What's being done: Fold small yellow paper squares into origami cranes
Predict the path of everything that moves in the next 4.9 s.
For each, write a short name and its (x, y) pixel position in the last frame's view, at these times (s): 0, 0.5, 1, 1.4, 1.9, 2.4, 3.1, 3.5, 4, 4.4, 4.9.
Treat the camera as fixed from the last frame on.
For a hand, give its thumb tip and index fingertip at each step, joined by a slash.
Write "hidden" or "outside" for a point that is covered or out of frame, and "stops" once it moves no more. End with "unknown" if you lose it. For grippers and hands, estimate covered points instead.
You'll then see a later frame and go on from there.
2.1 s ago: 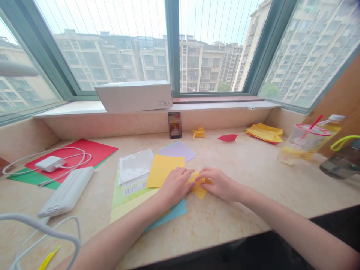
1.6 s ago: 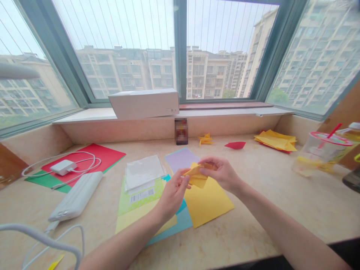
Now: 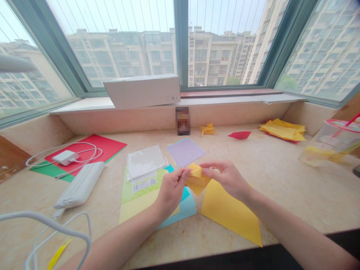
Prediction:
partly folded yellow origami paper: (197, 180) (200, 182) (202, 180) (203, 181) (202, 177) (202, 182) (198, 173) (198, 172) (198, 173) (201, 175) (202, 175)
left hand: (190, 170)/(196, 174) (193, 174)/(198, 173) (194, 173)/(199, 175) (199, 176)/(200, 180) (199, 179)/(193, 166) (203, 183)/(210, 194) (204, 184)/(210, 197) (204, 183)/(205, 188) (207, 188)/(203, 185) (208, 189)/(205, 194) (203, 182)/(200, 194)
right hand: (202, 170)/(198, 168) (203, 173)/(201, 173) (206, 169)/(201, 171) (206, 170)/(201, 169) (203, 176)/(203, 158) (204, 172)/(200, 161) (204, 174)/(204, 171) (206, 171)/(206, 171) (205, 173)/(206, 176) stops

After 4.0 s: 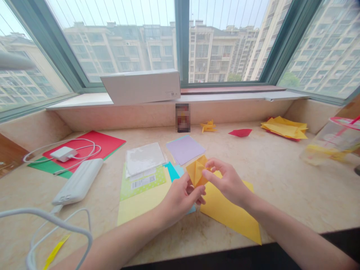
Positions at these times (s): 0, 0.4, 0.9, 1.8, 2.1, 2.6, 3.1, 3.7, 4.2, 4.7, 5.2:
partly folded yellow origami paper: (197, 171) (201, 173) (201, 173) (203, 176) (201, 173) (204, 179) (200, 173) (199, 180) (200, 186) (201, 181) (202, 181)
left hand: (206, 186)/(202, 183) (207, 188)/(204, 192) (203, 180)/(199, 192) (207, 184)/(202, 197) (199, 181)/(195, 194) (202, 189)/(199, 203) (206, 184)/(206, 191) (200, 176)/(201, 179) (200, 177)/(194, 185) (200, 177)/(196, 180) (199, 177)/(196, 186)
right hand: (204, 171)/(205, 174) (205, 171)/(204, 176) (205, 170)/(205, 174) (202, 173)/(202, 172) (205, 171)/(207, 166) (203, 172)/(209, 168) (201, 172)/(198, 168) (200, 174)/(197, 165) (200, 176)/(201, 175) (200, 175)/(199, 167) (197, 179)/(198, 178)

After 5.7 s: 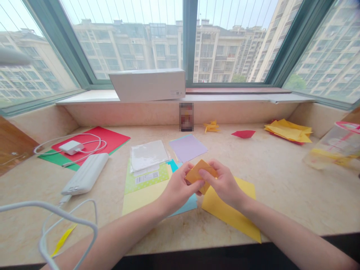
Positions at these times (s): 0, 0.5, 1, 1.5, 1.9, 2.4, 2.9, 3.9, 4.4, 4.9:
partly folded yellow origami paper: (201, 175) (201, 184) (204, 185) (203, 184) (205, 183) (204, 186) (193, 169) (194, 164) (196, 163) (190, 172)
left hand: (207, 181)/(200, 176) (206, 178)/(204, 181) (203, 177)/(205, 189) (200, 175)/(202, 184) (204, 179)/(204, 190) (204, 176)/(202, 191) (195, 164)/(199, 172) (189, 159)/(193, 159) (190, 164)/(195, 162) (189, 160)/(193, 163)
right hand: (201, 171)/(203, 173) (204, 175)/(200, 177) (203, 178)/(199, 173) (203, 173)/(202, 175) (205, 171)/(204, 178) (202, 170)/(202, 177) (199, 173)/(195, 164) (204, 165)/(202, 163) (208, 166)/(205, 157) (197, 186)/(195, 181)

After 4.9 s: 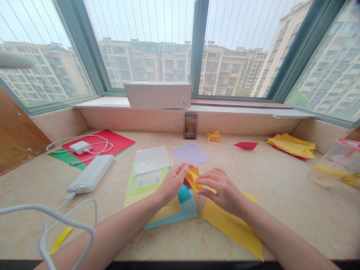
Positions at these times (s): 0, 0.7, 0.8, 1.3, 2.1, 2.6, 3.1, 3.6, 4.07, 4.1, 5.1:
partly folded yellow origami paper: (193, 178) (195, 177) (195, 177) (198, 175) (200, 182) (201, 185) (204, 184) (204, 179) (200, 176) (200, 176) (203, 190)
left hand: (192, 166)/(196, 170) (201, 176)/(201, 169) (201, 177)/(201, 168) (194, 184)/(198, 167) (194, 183)/(203, 172) (192, 187)/(204, 183) (194, 184)/(201, 179) (191, 180)/(202, 171) (196, 182)/(203, 172) (196, 182)/(203, 171) (199, 191)/(210, 188)
right hand: (199, 193)/(197, 187) (201, 183)/(204, 189) (201, 181)/(204, 187) (211, 170)/(213, 171) (209, 180)/(204, 176) (212, 183)/(202, 180) (208, 182)/(202, 173) (214, 179)/(206, 169) (214, 183)/(209, 175) (214, 184)/(209, 175) (209, 187)/(205, 184)

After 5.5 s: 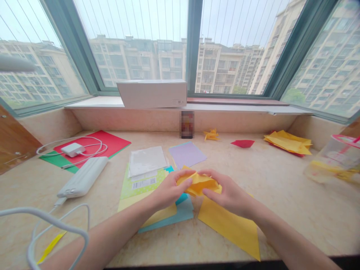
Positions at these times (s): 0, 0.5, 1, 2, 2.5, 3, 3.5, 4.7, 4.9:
partly folded yellow origami paper: (199, 184) (198, 181) (195, 178) (195, 180) (190, 175) (194, 181) (194, 179) (198, 174) (196, 173)
left hand: (196, 181)/(200, 175) (202, 191)/(204, 169) (190, 174)/(197, 161) (186, 173)/(198, 165) (194, 175)/(190, 158) (193, 176)/(195, 177) (195, 176)/(195, 182) (208, 184)/(205, 189) (206, 183)/(202, 187)
right hand: (207, 189)/(198, 176) (207, 180)/(202, 175) (198, 190)/(188, 176) (205, 180)/(201, 181) (204, 186)/(197, 179) (205, 186)/(196, 187) (200, 177)/(198, 176) (204, 169)/(203, 160) (198, 173)/(197, 160)

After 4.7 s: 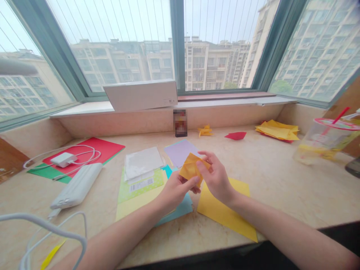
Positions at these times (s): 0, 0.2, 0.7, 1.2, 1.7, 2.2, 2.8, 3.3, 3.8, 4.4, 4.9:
partly folded yellow origami paper: (193, 169) (191, 168) (193, 163) (191, 169) (189, 172) (188, 176) (190, 180) (192, 180) (193, 180) (193, 181) (195, 184)
left hand: (203, 177)/(201, 182) (201, 176)/(199, 181) (201, 176)/(197, 185) (199, 175)/(199, 184) (200, 179)/(200, 184) (192, 170)/(199, 176) (188, 169)/(189, 178) (189, 171)/(187, 171) (189, 171)/(188, 174) (191, 171)/(191, 180) (194, 177)/(190, 189)
right hand: (199, 163)/(197, 154) (193, 168)/(191, 155) (196, 163)/(198, 166) (194, 166)/(192, 165) (195, 169)/(189, 167) (193, 173)/(190, 161) (193, 176)/(191, 171) (192, 176)/(189, 166) (199, 174)/(192, 171) (198, 172)/(189, 167) (195, 169)/(194, 176)

